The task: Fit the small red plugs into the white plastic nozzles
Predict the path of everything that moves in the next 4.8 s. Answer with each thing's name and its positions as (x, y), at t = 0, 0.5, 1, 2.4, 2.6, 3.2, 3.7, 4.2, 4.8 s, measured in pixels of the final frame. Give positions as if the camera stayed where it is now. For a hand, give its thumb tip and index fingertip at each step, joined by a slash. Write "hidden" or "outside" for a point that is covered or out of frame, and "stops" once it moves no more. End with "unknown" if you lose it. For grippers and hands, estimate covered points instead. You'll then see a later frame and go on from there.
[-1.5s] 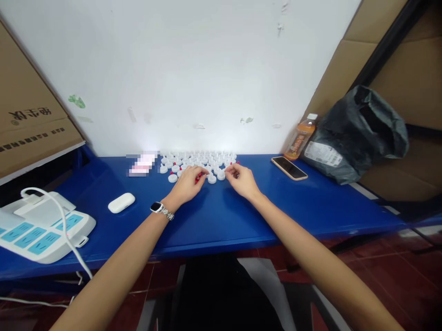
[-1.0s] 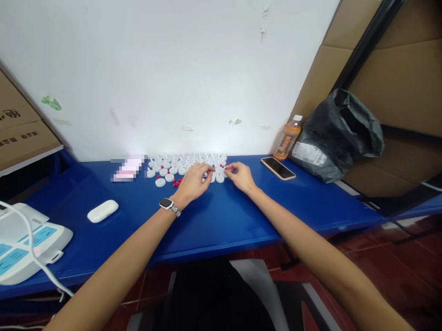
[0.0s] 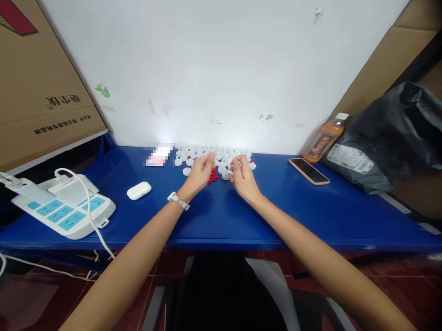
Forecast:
white plastic nozzle: (230, 173) (226, 176) (230, 185) (234, 177) (234, 177) (234, 177) hidden hidden hidden
white plastic nozzle: hidden hidden hidden hidden hidden hidden (241, 181) (238, 173) (232, 187)
left hand: (213, 154)/(211, 169) (217, 174)/(217, 174) (218, 171)/(216, 174) (234, 162)/(232, 166) (231, 166)/(230, 169) (228, 161)/(226, 166) (238, 174)/(230, 183) (212, 151)/(207, 166) (218, 176)/(219, 175)
right hand: (233, 160)/(232, 166) (226, 172)/(224, 178) (227, 179)/(226, 182) (252, 162)/(251, 163) (247, 162)/(246, 162) (237, 159)/(232, 162) (238, 164)/(237, 172) (237, 171)/(234, 173) (228, 181)/(227, 182)

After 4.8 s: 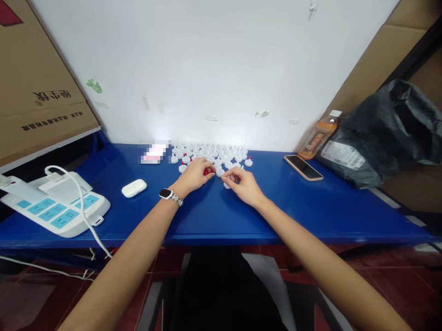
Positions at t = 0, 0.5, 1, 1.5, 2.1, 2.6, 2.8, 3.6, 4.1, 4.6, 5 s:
white plastic nozzle: (227, 184) (228, 178) (226, 171) (226, 168) (224, 164) hidden hidden hidden hidden hidden hidden
white plastic nozzle: hidden hidden hidden hidden hidden (246, 171) (246, 171) (226, 174) (229, 174) (221, 171) (227, 172)
left hand: (214, 173)/(215, 172) (218, 171)/(218, 173) (220, 175)/(222, 176) (220, 174)/(221, 176) (222, 172)/(221, 175) (245, 169)/(244, 172) (240, 167)/(239, 171) (224, 171)/(218, 178) (203, 155)/(199, 167) (209, 168)/(210, 164) (212, 173)/(212, 175)
right hand: (223, 177)/(222, 179) (230, 175)/(227, 173) (232, 172)/(229, 169) (227, 171)/(226, 168) (234, 161)/(235, 164) (250, 159)/(250, 159) (251, 156)/(251, 157) (222, 176)/(219, 166) (225, 174)/(226, 168) (221, 169)/(221, 172) (226, 175)/(220, 171)

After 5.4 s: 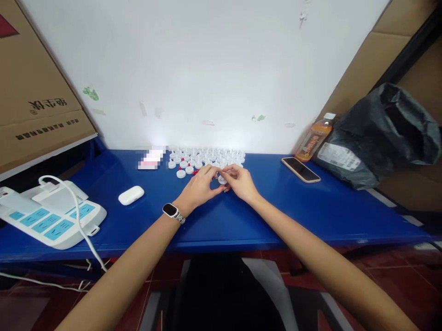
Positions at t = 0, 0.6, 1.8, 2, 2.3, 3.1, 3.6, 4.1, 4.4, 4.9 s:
white plastic nozzle: (190, 170) (190, 170) (190, 170) (190, 170) (189, 169) (213, 162) (216, 165) (219, 172) (222, 171) (220, 178)
left hand: (224, 185)/(223, 176) (222, 179)/(226, 177) (193, 169)/(194, 168) (176, 172)/(177, 171) (181, 173)/(182, 174) (214, 166)/(213, 172) (218, 169)/(213, 179) (219, 174)/(215, 182) (210, 163)/(206, 175) (204, 171)/(207, 169)
right hand: (221, 173)/(223, 173) (229, 182)/(226, 178) (224, 169)/(223, 169) (199, 167)/(199, 166) (188, 164)/(190, 166) (213, 153)/(212, 159) (217, 160)/(216, 162) (217, 170)/(216, 165) (221, 168)/(220, 164) (215, 172)/(219, 174)

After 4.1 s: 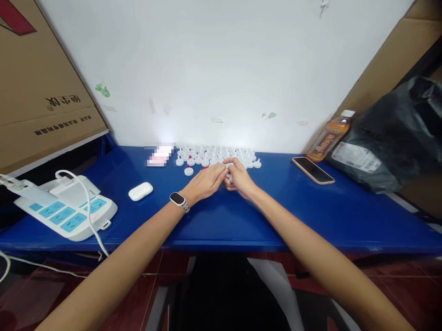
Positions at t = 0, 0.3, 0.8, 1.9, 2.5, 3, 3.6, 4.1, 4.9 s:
white plastic nozzle: (189, 171) (189, 171) (189, 171) (189, 171) (203, 166) (211, 169) (217, 169) (214, 171) (227, 171)
left hand: (227, 173)/(223, 181) (218, 161)/(214, 173) (211, 169)/(215, 167) (185, 156)/(185, 157) (200, 163)/(199, 163) (210, 165)/(207, 172) (214, 158)/(206, 175) (215, 159)/(206, 174) (212, 169)/(211, 171)
right hand: (225, 168)/(224, 164) (230, 166)/(229, 162) (223, 170)/(227, 173) (224, 170)/(224, 167) (201, 169)/(199, 163) (212, 160)/(211, 168) (214, 173)/(213, 169) (215, 173)/(212, 169) (221, 172)/(223, 173)

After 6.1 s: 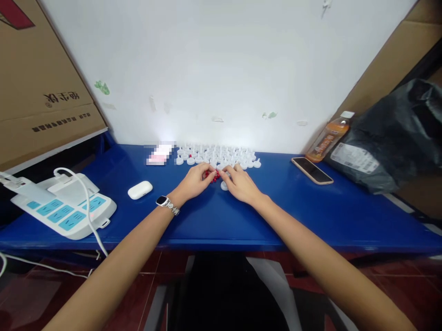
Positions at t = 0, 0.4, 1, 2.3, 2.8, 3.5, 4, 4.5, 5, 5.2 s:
white plastic nozzle: (224, 186) (230, 177) (230, 177) hidden hidden hidden hidden hidden hidden hidden
white plastic nozzle: hidden hidden hidden (211, 164) (216, 162) (225, 165) (228, 174) stops
small red plug: (190, 155) (190, 155) (191, 159) (208, 159) hidden hidden hidden hidden hidden hidden
left hand: (216, 172)/(215, 177) (215, 171)/(213, 175) (193, 161)/(192, 162) (211, 161)/(209, 164) (207, 153)/(205, 167) (212, 172)/(214, 168) (210, 163)/(209, 162) (216, 161)/(216, 163) (211, 160)/(211, 162) (210, 162)/(210, 165)
right hand: (221, 173)/(222, 174) (226, 177)/(228, 176) (231, 171)/(231, 169) (213, 161)/(211, 164) (212, 162)/(211, 162) (221, 162)/(221, 165) stops

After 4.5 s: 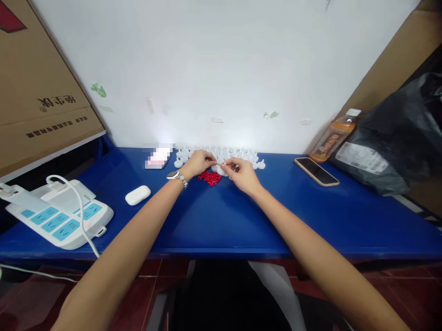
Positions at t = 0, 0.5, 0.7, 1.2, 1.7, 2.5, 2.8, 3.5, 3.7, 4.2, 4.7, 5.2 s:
left hand: (216, 163)/(217, 165) (211, 162)/(211, 164) (210, 164)/(210, 167) (207, 165)/(203, 172) (193, 160)/(194, 167) (195, 167)/(195, 169) (200, 165)/(198, 170) (204, 166)/(200, 172) (211, 169)/(204, 179) (215, 173)/(209, 182) (217, 174)/(214, 170) (220, 179)/(220, 174)
right hand: (222, 165)/(222, 168) (224, 164)/(222, 167) (223, 165)/(222, 168) (223, 165)/(221, 168) (208, 162)/(205, 164) (223, 161)/(220, 161) (230, 178)/(227, 170) (229, 171)/(228, 163) (231, 173)/(229, 168) (226, 169)/(225, 163) (225, 167)/(226, 169) (218, 167)/(218, 170)

